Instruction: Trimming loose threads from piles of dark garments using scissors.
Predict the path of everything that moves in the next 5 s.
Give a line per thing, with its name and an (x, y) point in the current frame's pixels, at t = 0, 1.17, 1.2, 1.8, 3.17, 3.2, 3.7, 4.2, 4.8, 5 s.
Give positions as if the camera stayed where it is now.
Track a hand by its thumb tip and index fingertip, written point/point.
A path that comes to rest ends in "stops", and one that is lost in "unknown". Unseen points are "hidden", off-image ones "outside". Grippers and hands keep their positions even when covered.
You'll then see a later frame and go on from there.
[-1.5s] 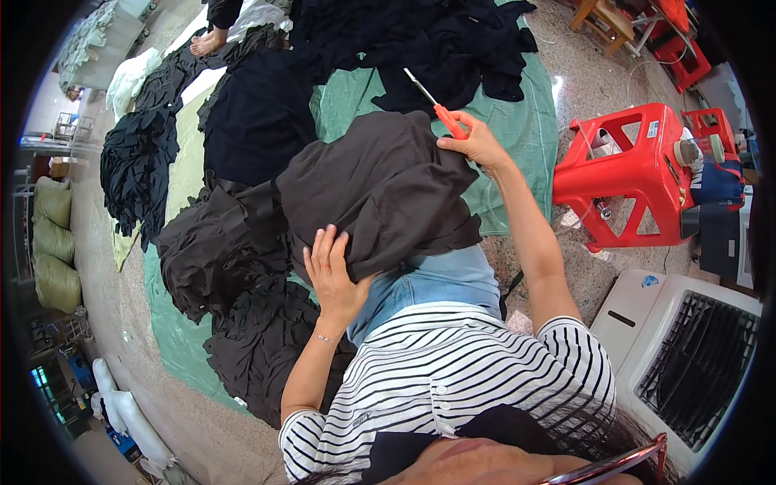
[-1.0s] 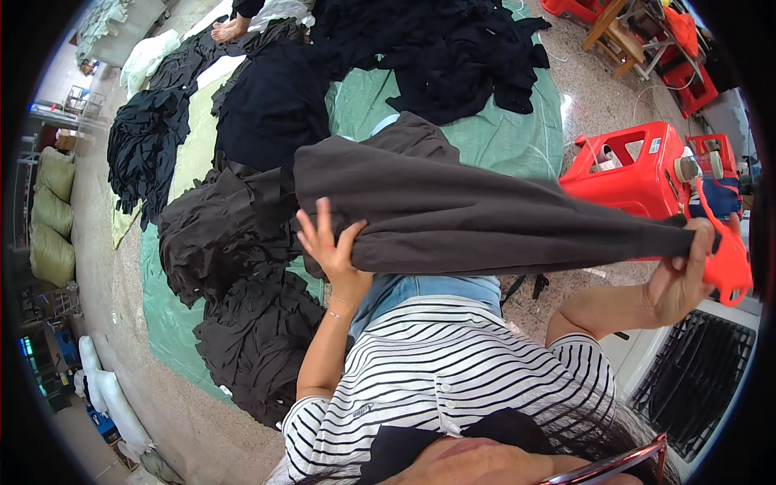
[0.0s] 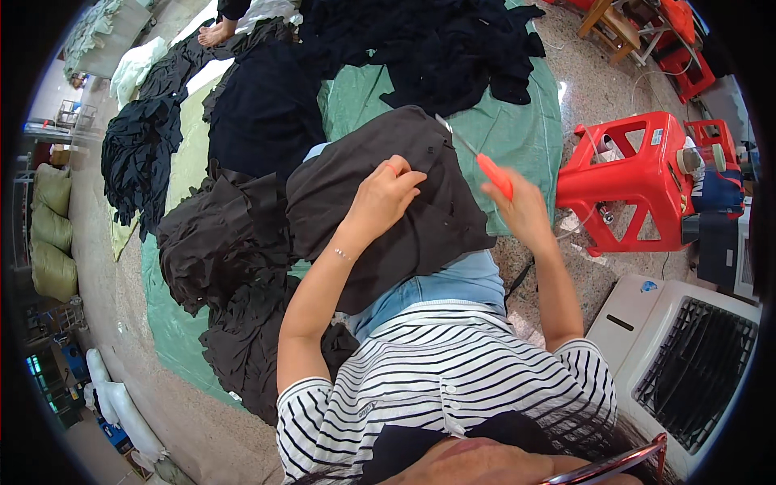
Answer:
orange-handled thread trimmer: (484, 164) (484, 208) (484, 206) (496, 208) (510, 262) (519, 252) (553, 209) (560, 196) (517, 168) (523, 183)
dark grey-brown garment: (382, 206) (413, 197) (414, 197) (438, 205) (404, 209) (402, 209) (416, 198) (224, 207) (82, 242) (173, 237)
left hand: (416, 185)/(418, 176) (420, 152)/(422, 144) (419, 152)/(420, 144) (415, 154)/(418, 142) (464, 260)/(484, 235) (470, 256)/(488, 228) (447, 134)/(399, 84) (122, 172)/(127, 161) (41, 218)/(40, 212) (221, 178)/(218, 178)
right hand: (483, 188)/(493, 172) (487, 227)/(506, 227) (486, 227)/(506, 229) (498, 230)/(513, 226) (515, 280)/(530, 275) (518, 273)/(531, 269) (546, 225)/(554, 224) (553, 206)/(558, 202) (511, 186)/(521, 180) (516, 200)/(529, 194)

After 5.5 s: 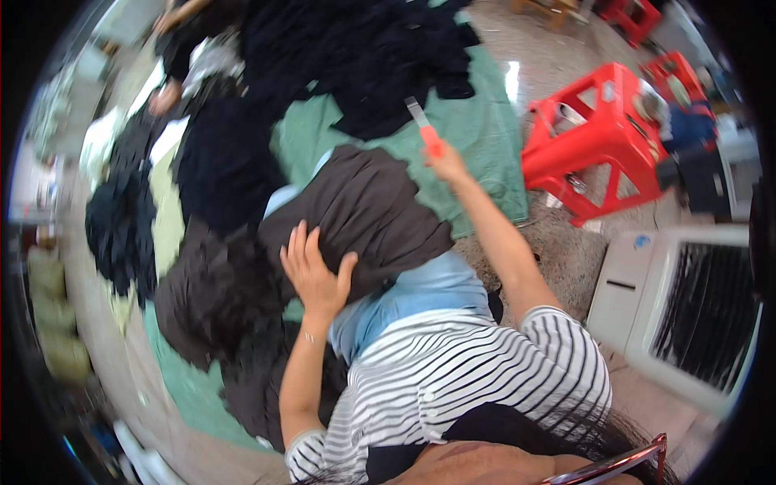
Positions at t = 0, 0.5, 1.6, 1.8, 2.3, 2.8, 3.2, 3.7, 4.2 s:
orange-handled thread trimmer: (428, 132) (376, 104) (501, 6) (355, 71) (407, 232) (397, 232) (422, 212) (413, 205) (438, 231)
dark grey-brown garment: (358, 218) (348, 213) (360, 240) (354, 245) (355, 250) (357, 248) (356, 247) (350, 247) (337, 244)
left hand: (351, 254)/(316, 229) (342, 251)/(315, 221) (233, 329)/(227, 298) (272, 262)/(255, 239) (331, 213)/(330, 205) (330, 210)/(327, 201) (347, 186)/(349, 177) (341, 184)/(341, 178) (430, 261)/(429, 234)
right hand: (418, 150)/(427, 149) (389, 135)/(389, 109) (479, 39)/outside (372, 99)/(369, 59) (416, 248)/(423, 222) (406, 249)/(429, 235) (427, 231)/(450, 222) (420, 223)/(444, 217) (447, 248)/(463, 235)

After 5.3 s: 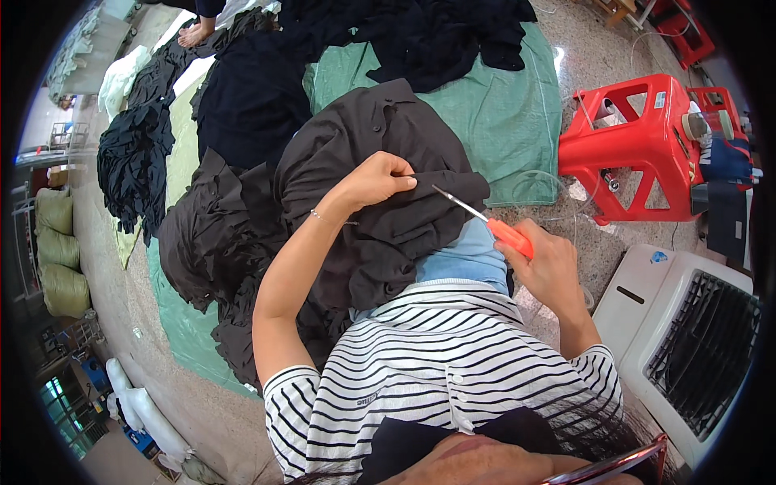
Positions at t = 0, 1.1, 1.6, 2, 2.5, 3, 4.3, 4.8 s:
orange-handled thread trimmer: (496, 227) (522, 179) (532, 143) (517, 137) (498, 139) (466, 142) (498, 171) (497, 223)
dark grey-brown garment: (376, 200) (379, 192) (228, 229) (226, 226) stops
left hand: (414, 183)/(410, 187) (390, 105)/(356, 78) (65, 245)/(61, 241) unknown
right hand: (498, 246)/(518, 239) (519, 197)/(532, 196) (528, 160)/(537, 156) (512, 159)/(523, 148) (486, 151)/(492, 148) (469, 168)/(469, 138) (498, 190)/(507, 164) (498, 240)/(517, 237)

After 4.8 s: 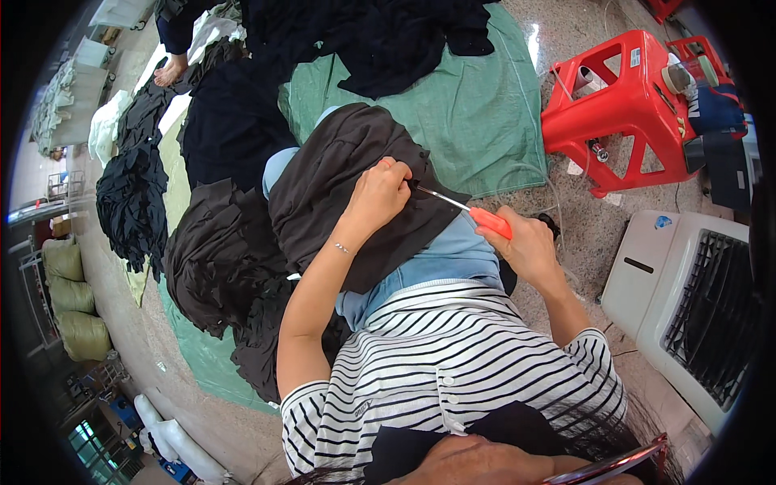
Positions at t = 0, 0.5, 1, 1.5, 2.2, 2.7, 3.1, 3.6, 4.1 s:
orange-handled thread trimmer: (477, 215) (491, 195) (472, 190) (505, 230) (496, 239) (502, 242) (528, 219) (537, 190) (533, 153)
dark grey-brown garment: (352, 196) (364, 201) (366, 198) (357, 199) (358, 197) (357, 195) (360, 198) (350, 215) (218, 220)
left hand: (402, 182)/(404, 176) (413, 162)/(417, 154) (407, 163)/(409, 157) (424, 210)/(423, 195) (435, 203)/(432, 196) (436, 197)/(428, 197) (428, 147)/(421, 139) (449, 204)/(444, 168) (191, 229)/(179, 214)
right hand: (480, 232)/(501, 225) (491, 213)/(512, 210) (472, 206)/(494, 205) (507, 246)/(525, 238) (499, 257)/(519, 251) (506, 259)/(526, 256) (519, 236)/(538, 236) (531, 203)/(543, 205) (527, 167)/(537, 162)

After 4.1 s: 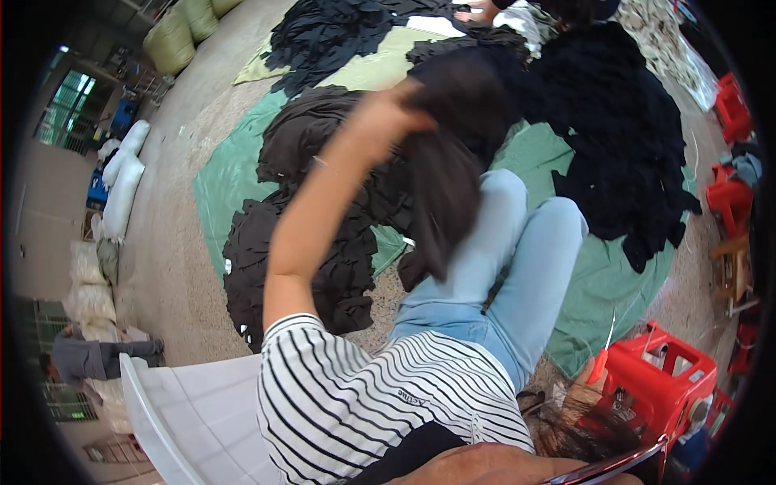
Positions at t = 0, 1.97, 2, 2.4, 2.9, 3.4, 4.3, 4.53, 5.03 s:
orange-handled thread trimmer: (603, 355) (606, 293) (607, 291) (603, 298) (606, 315) (610, 319) (670, 355) hidden hidden
dark grey-brown garment: (446, 152) (321, 164) stops
dark grey-brown garment: hidden (279, 275) (279, 275) (280, 269) (292, 259) (304, 258) (480, 264) (491, 259) (482, 272)
left hand: (420, 125)/(424, 103) (260, 299)/(253, 280) (251, 298)/(241, 279) (305, 281)/(297, 265) (315, 252)/(302, 248) (328, 259)/(319, 247) (556, 337)/(566, 300) (548, 286)/(539, 248) (340, 245)/(326, 216)
right hand: (593, 359)/(597, 362) (594, 303)/(609, 297) (594, 300)/(609, 294) (592, 304)/(603, 301) (593, 321)/(609, 314) (597, 322)/(610, 320) (658, 349)/(667, 349) (656, 366)/(663, 369) (645, 342)/(659, 336)

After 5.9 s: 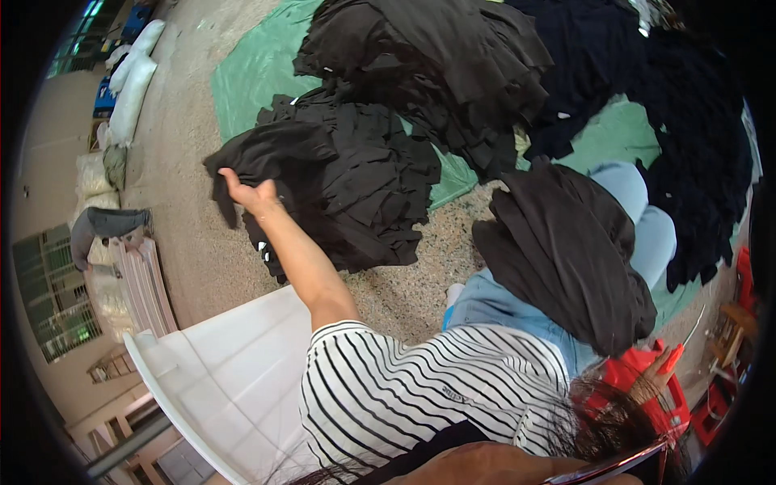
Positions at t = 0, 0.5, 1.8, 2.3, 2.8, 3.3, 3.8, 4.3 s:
orange-handled thread trimmer: (675, 353) (668, 357) (678, 377) (678, 361) (676, 363) (667, 357) stops
dark grey-brown garment: (276, 164) (206, 110) (577, 239) stops
dark grey-brown garment: hidden hidden (332, 178) (321, 195) (319, 192) (318, 196) (332, 185) (339, 187)
left hand: (219, 168)/(231, 149) (283, 212)/(192, 127) (357, 171)/(350, 156) (347, 245)/(357, 233) (338, 245)/(351, 226) (315, 260)/(339, 251) (363, 217)/(386, 184) (349, 196)/(348, 183)
right hand: (665, 351)/(677, 348) (662, 356)/(666, 354) (666, 373)/(678, 374) (670, 357)/(678, 357) (667, 359)/(674, 358) (656, 353)/(670, 351) (650, 360)/(662, 361) (652, 354)/(662, 358)

